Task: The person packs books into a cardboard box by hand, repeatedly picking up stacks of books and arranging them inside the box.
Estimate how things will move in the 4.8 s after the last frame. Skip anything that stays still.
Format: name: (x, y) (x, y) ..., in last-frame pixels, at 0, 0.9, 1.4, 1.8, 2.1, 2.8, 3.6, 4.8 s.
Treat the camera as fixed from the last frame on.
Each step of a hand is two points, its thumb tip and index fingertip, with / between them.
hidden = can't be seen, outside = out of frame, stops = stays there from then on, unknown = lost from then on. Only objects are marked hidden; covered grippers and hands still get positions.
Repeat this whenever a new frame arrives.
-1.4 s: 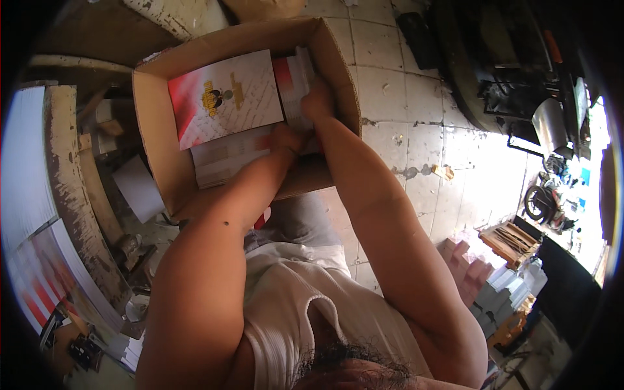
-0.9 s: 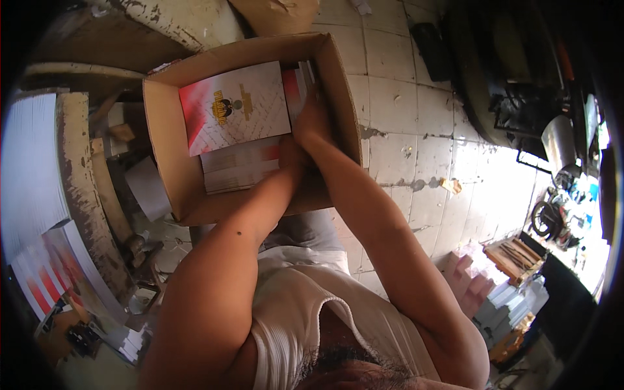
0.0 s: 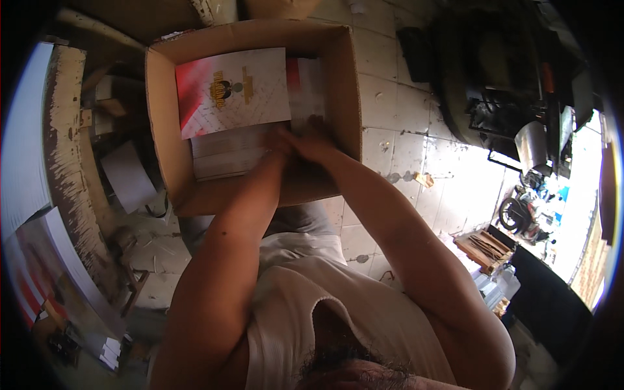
bundle of red-and-white books with striped spines: (306, 101) (307, 102) (308, 106) (307, 100) (308, 103) (306, 117) stops
left hand: (292, 135)/(284, 130) (289, 128)/(283, 120) (300, 125)/(291, 109) (289, 161)/(277, 134) (222, 210)/(200, 179) (217, 265)/(196, 249) (224, 253)/(202, 236) (222, 252)/(199, 236)
right hand: (278, 131)/(316, 115) (277, 132)/(320, 111) (285, 92)/(313, 81) (276, 133)/(310, 119) (279, 154)/(297, 141) (302, 168)/(309, 131) (311, 163)/(317, 148) (300, 186)/(308, 167)

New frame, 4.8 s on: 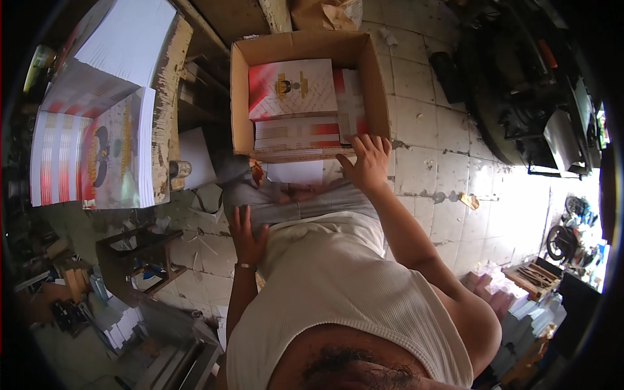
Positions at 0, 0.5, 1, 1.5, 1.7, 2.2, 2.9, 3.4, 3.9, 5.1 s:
stack of red-and-white books with gold emblem cover: (293, 89) (293, 89) (293, 89) (296, 88) (293, 87) (297, 87) (293, 88) (295, 90) (301, 118) (298, 124)
left hand: (266, 228)/(248, 208) (268, 219)/(247, 199) (255, 194)/(239, 182) (248, 194)/(235, 183) (247, 196)/(234, 184) (248, 194)/(236, 183) (251, 201)/(237, 186) stops
right hand: (342, 157)/(349, 139) (338, 140)/(353, 127) (307, 111)/(315, 110) (294, 92)/(297, 100) (288, 91)/(294, 100) (304, 91)/(304, 100) (337, 69)/(323, 78) (321, 90)/(324, 94) (331, 121)/(331, 123) (330, 136)/(333, 129)

